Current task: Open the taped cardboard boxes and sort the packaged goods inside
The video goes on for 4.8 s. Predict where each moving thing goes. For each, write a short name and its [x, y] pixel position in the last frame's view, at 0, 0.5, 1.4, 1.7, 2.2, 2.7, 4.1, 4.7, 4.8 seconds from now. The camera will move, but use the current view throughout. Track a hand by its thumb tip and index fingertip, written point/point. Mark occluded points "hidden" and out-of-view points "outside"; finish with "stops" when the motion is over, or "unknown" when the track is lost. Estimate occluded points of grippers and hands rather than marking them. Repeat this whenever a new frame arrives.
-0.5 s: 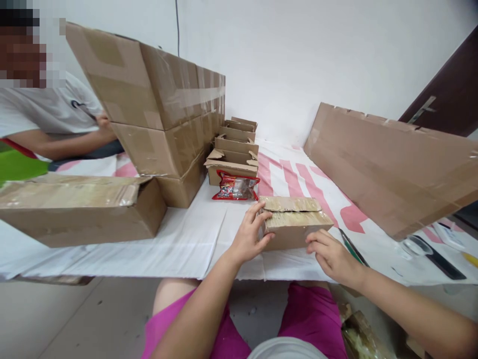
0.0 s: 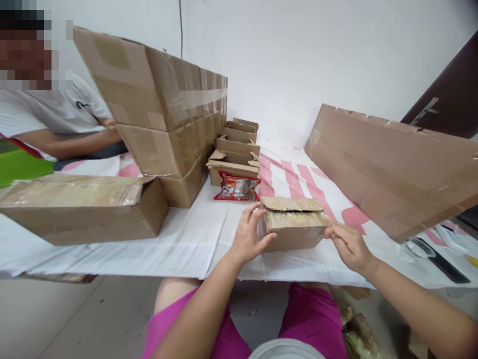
small cardboard box with torn flaps: [293, 223] [291, 223] [299, 228] [297, 228] [295, 228] [293, 229] [306, 234] stops
left hand: [273, 233]/[267, 212] [275, 235]/[273, 219] [272, 220]/[269, 230] [272, 221]/[269, 230] [272, 222]/[269, 231] [273, 225]/[271, 233] [272, 245]/[280, 243] [282, 239]/[279, 242] [281, 239]/[279, 242]
right hand: [334, 233]/[328, 240] [310, 212]/[310, 218] [342, 222]/[338, 233] [329, 222]/[334, 236] [304, 212]/[300, 212] [308, 218]/[303, 223] [330, 210]/[327, 212] [309, 210]/[305, 215] [309, 209]/[305, 214]

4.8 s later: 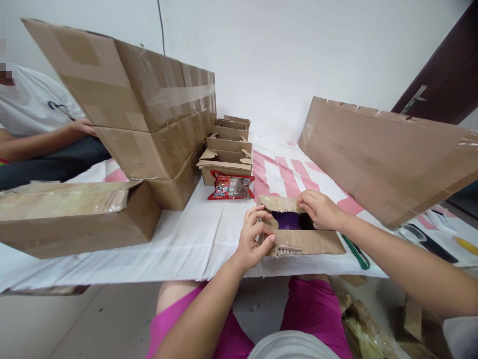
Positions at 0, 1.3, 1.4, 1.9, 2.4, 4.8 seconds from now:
left hand: [275, 235]/[273, 238] [275, 233]/[273, 235] [274, 233]/[273, 235] [275, 233]/[273, 235] [274, 233]/[272, 234] [270, 226]/[271, 219]
right hand: [302, 203]/[299, 208] [298, 208]/[296, 214] [298, 208]/[296, 213] [293, 206]/[291, 210] [293, 192]/[292, 194] unknown

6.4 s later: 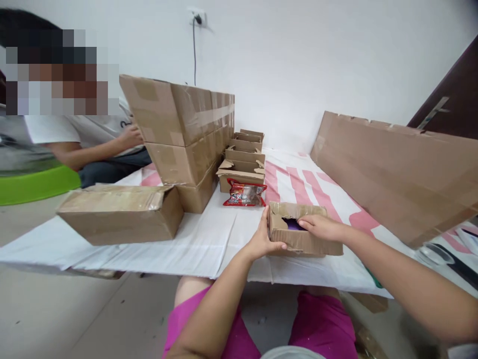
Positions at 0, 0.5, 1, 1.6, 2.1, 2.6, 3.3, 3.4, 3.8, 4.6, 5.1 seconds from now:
small cardboard box with torn flaps: [299, 229] [296, 219] [306, 230] [263, 200] [264, 207] [264, 207] [249, 207] [252, 209] [244, 197] [254, 180] [250, 178]
purple tissue pack: [294, 225] [294, 225] [300, 228] [331, 239] [312, 253] [326, 192] [305, 218] [305, 218] [304, 219] [304, 219] [273, 215]
left hand: [288, 248]/[268, 205] [289, 252]/[268, 205] [290, 257]/[274, 210] [253, 216]/[234, 196] [307, 265]/[301, 241] [330, 209]/[319, 182] [265, 239]/[275, 229] [263, 244]/[270, 229] [246, 217]/[236, 212] [267, 203]/[263, 199] [270, 220]/[272, 202]
right hand: [299, 224]/[296, 228] [302, 225]/[298, 208] [303, 226]/[300, 227] [350, 238]/[348, 240] [327, 258]/[318, 251] [340, 190]/[326, 193] [319, 220]/[315, 219] [318, 220]/[314, 218] [317, 221]/[313, 219] [316, 220]/[312, 219] [311, 223]/[305, 221]

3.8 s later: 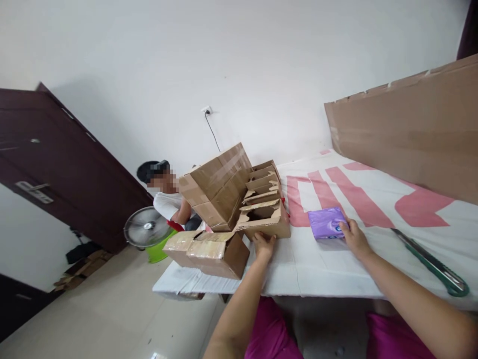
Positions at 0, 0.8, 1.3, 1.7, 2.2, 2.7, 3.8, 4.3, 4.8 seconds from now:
small cardboard box with torn flaps: [263, 219] [267, 202] stops
purple tissue pack: [327, 223] [325, 223] [293, 228] [263, 220] [253, 222] stops
taped cardboard box with round item inside: [219, 254] [219, 254] [219, 254] [219, 254] [219, 254] [227, 257] [283, 248] stops
sealed taped cardboard box: [181, 248] [181, 248] [181, 248] [181, 248] [181, 248] [181, 248] [190, 250] [208, 273] [239, 258]
left hand: [272, 236]/[263, 233] [286, 219]/[283, 215] [292, 233]/[290, 216] [268, 225]/[259, 212] [250, 259]/[235, 248] [233, 273]/[213, 259] [194, 254]/[185, 249] [192, 299]/[191, 284] [222, 275]/[222, 262]
right hand: [340, 222]/[340, 220] [337, 222]/[337, 221] [332, 227]/[329, 226] [333, 229]/[332, 231] [332, 232]/[332, 233] [333, 234]/[332, 235] stops

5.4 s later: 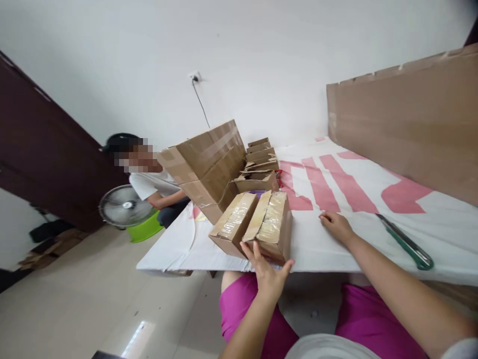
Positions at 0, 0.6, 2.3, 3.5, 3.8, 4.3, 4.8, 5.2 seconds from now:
taped cardboard box with round item inside: [269, 226] [305, 228] [324, 231] [319, 233] [321, 232] [321, 236] [329, 239] [330, 239]
green utility knife: [406, 243] [406, 243] [382, 204] [412, 246] [418, 255] stops
left hand: [290, 259]/[255, 243] [286, 247]/[271, 215] [295, 246]/[285, 218] unknown
right hand: [322, 217]/[321, 221] [345, 201]/[346, 202] [398, 207]/[379, 198] [345, 238]/[345, 240] [344, 254]/[346, 258] [336, 244]/[339, 248] [312, 221]/[311, 221] [310, 216]/[312, 217]

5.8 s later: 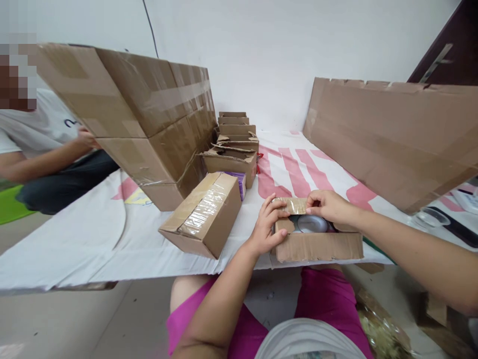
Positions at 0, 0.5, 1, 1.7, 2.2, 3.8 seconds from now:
left hand: [289, 233]/[292, 216] [289, 234]/[291, 217] [288, 234]/[291, 216] [288, 234]/[291, 216] [288, 235]/[290, 215] [288, 235]/[284, 203]
right hand: [307, 210]/[309, 211] [314, 195]/[313, 197] [388, 220]/[387, 221] [408, 255]/[401, 254] [359, 212]/[360, 214] [363, 212]/[360, 212]

